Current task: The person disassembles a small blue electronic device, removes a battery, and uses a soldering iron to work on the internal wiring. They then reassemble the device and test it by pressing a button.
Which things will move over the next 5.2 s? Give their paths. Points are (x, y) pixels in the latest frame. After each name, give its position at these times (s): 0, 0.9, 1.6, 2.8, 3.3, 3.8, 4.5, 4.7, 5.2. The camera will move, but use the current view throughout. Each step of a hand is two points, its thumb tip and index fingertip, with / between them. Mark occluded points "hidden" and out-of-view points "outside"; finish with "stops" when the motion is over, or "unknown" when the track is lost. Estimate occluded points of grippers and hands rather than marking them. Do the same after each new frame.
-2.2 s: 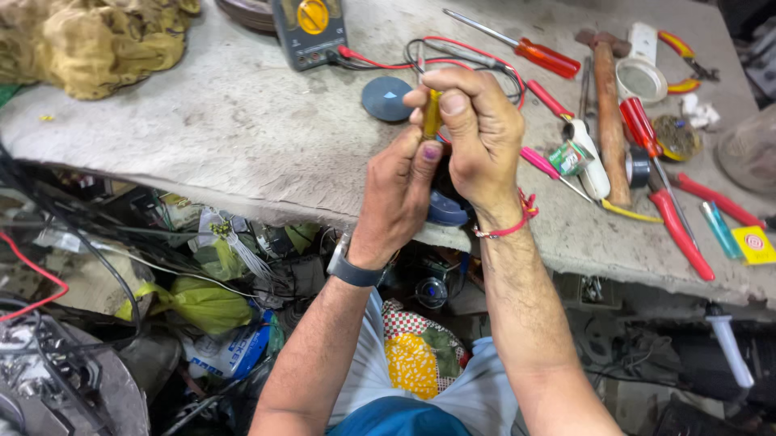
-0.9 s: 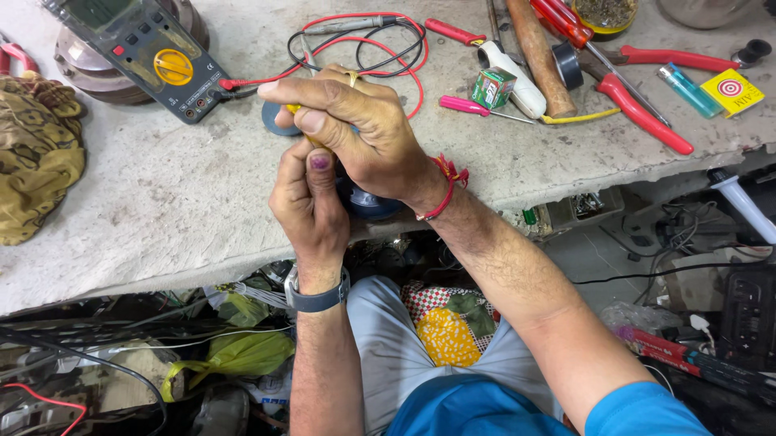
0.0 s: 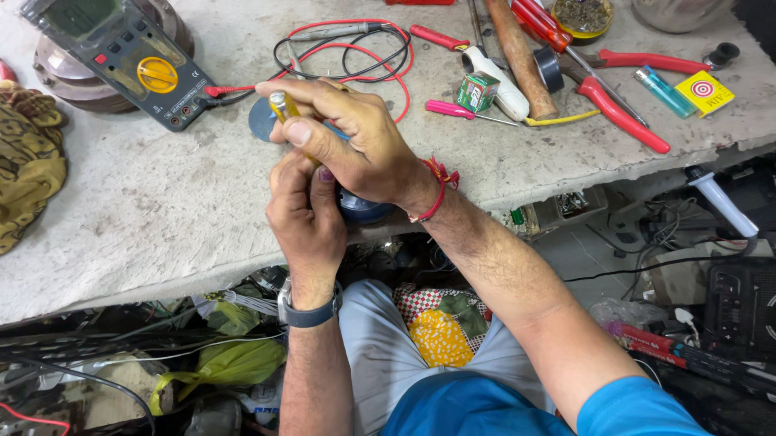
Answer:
yellow-handled screwdriver: (295, 127) (379, 56) (368, 59) stops
blue speaker half with driver: (361, 196) (354, 176) (344, 173) (349, 159) (354, 156) (350, 155) (346, 155) (346, 155) (339, 156)
blue speaker half with circuit board and strap: (361, 210) (359, 194) (333, 189) (334, 168) (338, 165) (334, 165) (323, 168) (325, 167) (316, 170)
left hand: (327, 165)/(320, 153) (392, 212)/(296, 112) (380, 208)/(253, 134) (365, 201)/(311, 101) (370, 209)/(336, 129) (361, 204)/(329, 131) (352, 205)/(321, 118) (362, 206)/(312, 117) (356, 203)/(302, 123)
right hand: (291, 130)/(268, 81) (356, 88)/(363, 33) (374, 211)/(324, 112) (378, 215)/(304, 131) (378, 205)/(332, 116) (377, 204)/(328, 118) (370, 205)/(311, 119) (372, 206)/(312, 117) (359, 207)/(314, 117)

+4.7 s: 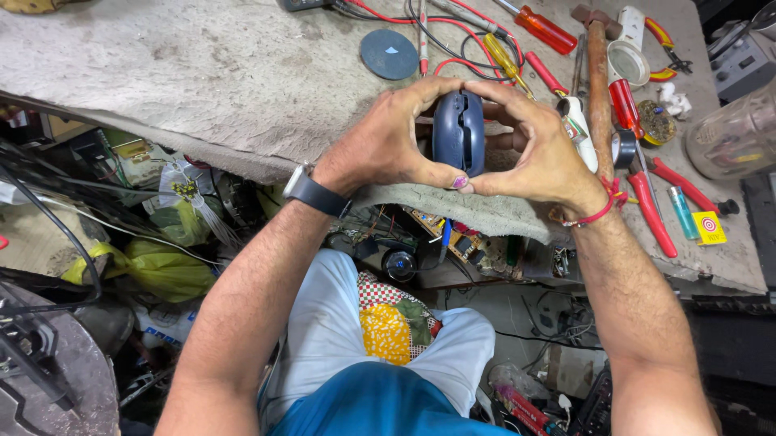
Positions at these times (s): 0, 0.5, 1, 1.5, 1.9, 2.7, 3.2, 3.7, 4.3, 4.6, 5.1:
blue speaker half with driver: (473, 133) (468, 131) (469, 123) (471, 110) (470, 99) (466, 107) (461, 107) (479, 105) (465, 125) (455, 126) (452, 127)
blue speaker half with circuit board and strap: (446, 133) (443, 131) (438, 124) (436, 116) (437, 102) (427, 94) (432, 96) (434, 89) (407, 94) (402, 86) (404, 74)
flat blue battery: hidden hidden hidden hidden hidden hidden (428, 94) (427, 90) (402, 97) (397, 89) (399, 72)
left hand: (459, 186)/(460, 83) (457, 181)/(461, 83) (454, 174)/(451, 73) (451, 166)/(438, 65) (457, 110)/(431, 66) (450, 142)/(424, 47) (436, 60)/(452, 82) (433, 58)/(447, 66) (417, 42)/(413, 96) (412, 37)/(404, 94) (380, 76)/(386, 54)
right hand: (464, 190)/(467, 83) (460, 186)/(463, 84) (461, 173)/(465, 77) (465, 157)/(477, 64) (471, 76)/(457, 95) (472, 52)/(436, 84) (487, 40)/(446, 114) (444, 125)/(487, 71) (467, 112)/(441, 87) (459, 114)/(449, 84) (454, 112)/(452, 87)

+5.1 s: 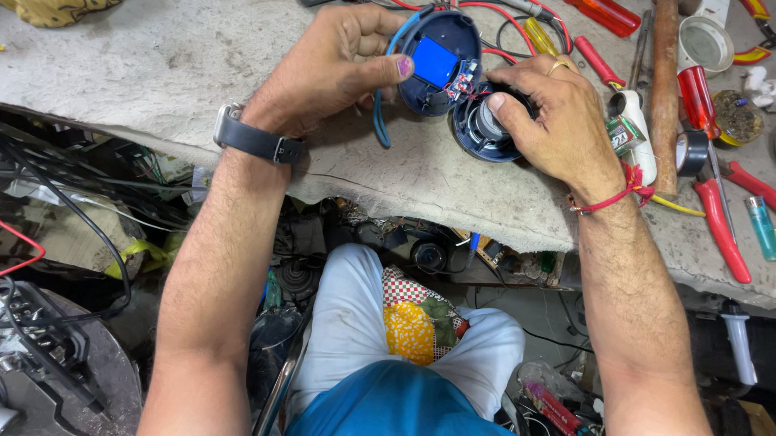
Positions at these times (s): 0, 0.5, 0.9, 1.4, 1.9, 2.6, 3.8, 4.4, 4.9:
blue speaker half with driver: (491, 122) (495, 120) (507, 118) stops
blue speaker half with circuit board and strap: (438, 64) (443, 65) (436, 62) (440, 78) (436, 87) (439, 77) (440, 84) (438, 83) (438, 90)
small pink screwdriver: (606, 149) (606, 149) (606, 149) (606, 149) (581, 134) (494, 105) (458, 151) (473, 112) (446, 125)
flat blue battery: (433, 62) (437, 63) (431, 62) (437, 78) (429, 87) (432, 78) (432, 86) (432, 87) (428, 92)
left hand: (411, 68)/(418, 41) (419, 84)/(425, 46) (409, 82)/outside (425, 132)/(455, 18) (427, 152)/(453, 17) (426, 141)/(442, 18) (434, 156)/(447, 24) (425, 154)/(446, 27) (437, 153)/(444, 33)
right hand: (494, 106)/(493, 76) (504, 98)/(502, 75) (489, 79)/(497, 70) (675, 37)/(672, 55) (584, 123)/(605, 99) (509, 113)/(526, 101) (449, 167)/(451, 135) (466, 124)/(459, 100) (448, 144)/(440, 132)

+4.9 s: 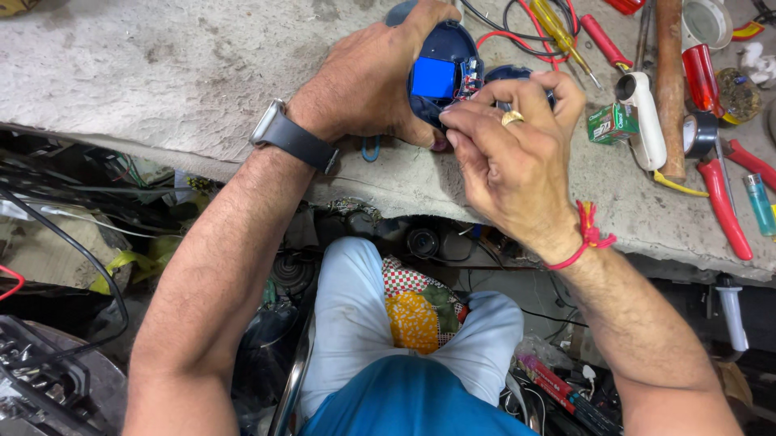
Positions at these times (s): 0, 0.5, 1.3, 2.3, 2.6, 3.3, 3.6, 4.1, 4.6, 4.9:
blue speaker half with circuit board and strap: (444, 75) (447, 73) (452, 87) (446, 93) (446, 93) (448, 94) (450, 96) (452, 91) (443, 96) (442, 91)
small pink screwdriver: (453, 114) (441, 127) (450, 136) (453, 117) (442, 128) (497, 133) (591, 161) (608, 164) (625, 166) (625, 166)
flat blue battery: (433, 78) (437, 77) (443, 91) (444, 98) (443, 100) (460, 80) (438, 100) (442, 96) (438, 102) (432, 97)
left hand: (442, 143)/(451, 11) (437, 139)/(450, 15) (436, 147)/(438, 31) (445, 144)/(425, 41) (442, 149)/(418, 46) (452, 159)/(426, 40) (455, 157)/(433, 34) (449, 167)/(449, 22) (446, 165)/(443, 30) (447, 158)/(440, 32)
right hand: (458, 135)/(451, 123) (440, 179)/(445, 136) (454, 177)/(450, 144) (463, 143)/(459, 126) (443, 162)/(441, 135) (495, 156)/(503, 127) (593, 170)/(599, 150) (562, 156)/(588, 138) (437, 138)/(455, 57) (446, 108)/(449, 45)

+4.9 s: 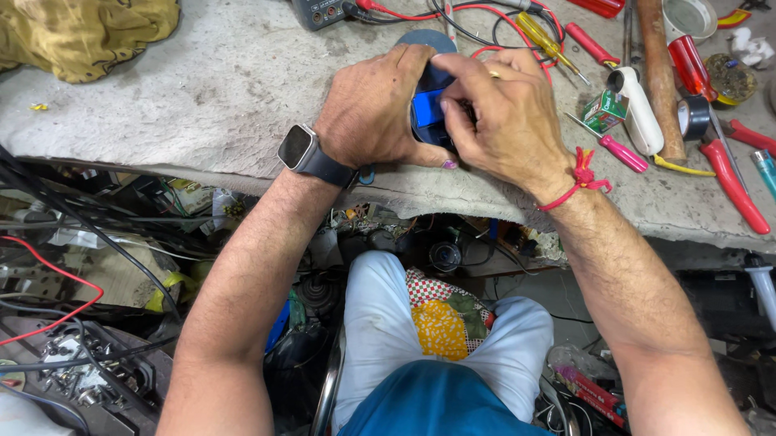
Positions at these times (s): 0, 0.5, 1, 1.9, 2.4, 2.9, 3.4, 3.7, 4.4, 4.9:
blue speaker half with circuit board and strap: (436, 103) (429, 106) (478, 91) (430, 93) (432, 93) (455, 93) (457, 70) (477, 66) (420, 98) (420, 98)
small pink screwdriver: (612, 145) (612, 145) (625, 145) (482, 90) (477, 62) (489, 31) (511, 31) (664, 33) (616, 48) (556, 65)
flat blue battery: (428, 108) (422, 109) (448, 96) (434, 91) (434, 92) (457, 109) (462, 116) (459, 124) (433, 103) (431, 68)
left hand: (449, 161)/(429, 53) (448, 167)/(425, 60) (444, 163)/(458, 33) (434, 163)/(453, 30) (434, 157)/(453, 30) (439, 148)/(453, 28) (438, 128)/(450, 72) (442, 127)/(450, 89) (442, 110)/(442, 64) (454, 80)/(455, 15)
right hand: (442, 116)/(437, 62) (434, 96)/(432, 44) (621, 155)/(642, 143) (488, 101)/(500, 83) (471, 66)/(488, 54) (486, 12)/outside (514, 4)/outside (644, 29)/outside (491, 100)/(497, 72) (460, 118)/(476, 84)

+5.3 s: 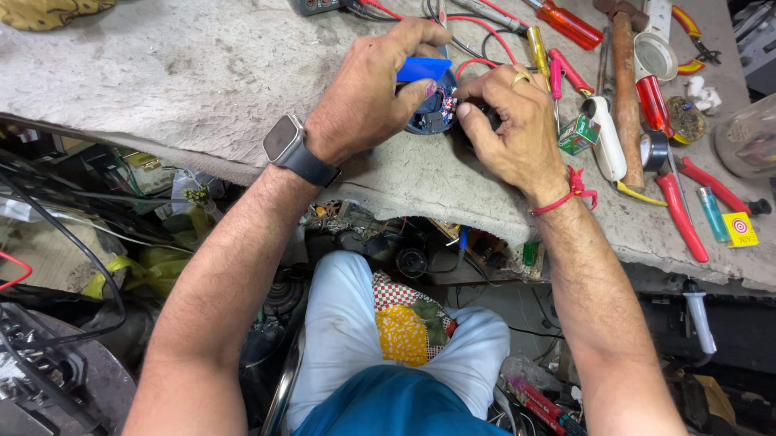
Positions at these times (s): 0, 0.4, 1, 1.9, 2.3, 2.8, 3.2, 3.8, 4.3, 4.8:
flat blue battery: (422, 70) (409, 82) (412, 117) (406, 93) (385, 95) (412, 116) (416, 124) (408, 126) (415, 122) (400, 118)
left hand: (430, 85)/(442, 33) (419, 89)/(436, 32) (410, 122)/(445, 87) (403, 105)/(432, 55) (403, 106)/(431, 51) (436, 142)/(442, 53) (432, 144)/(452, 54) (430, 145)/(445, 37) (439, 151)/(458, 31) (422, 156)/(412, 77)
right hand: (463, 112)/(461, 99) (464, 96)/(460, 87) (440, 109)/(460, 99) (462, 117)/(465, 108) (438, 123)/(432, 102) (445, 123)/(444, 112) (441, 119)/(448, 107) (431, 105)/(436, 101) (447, 108)/(451, 102) (442, 107)/(444, 99)

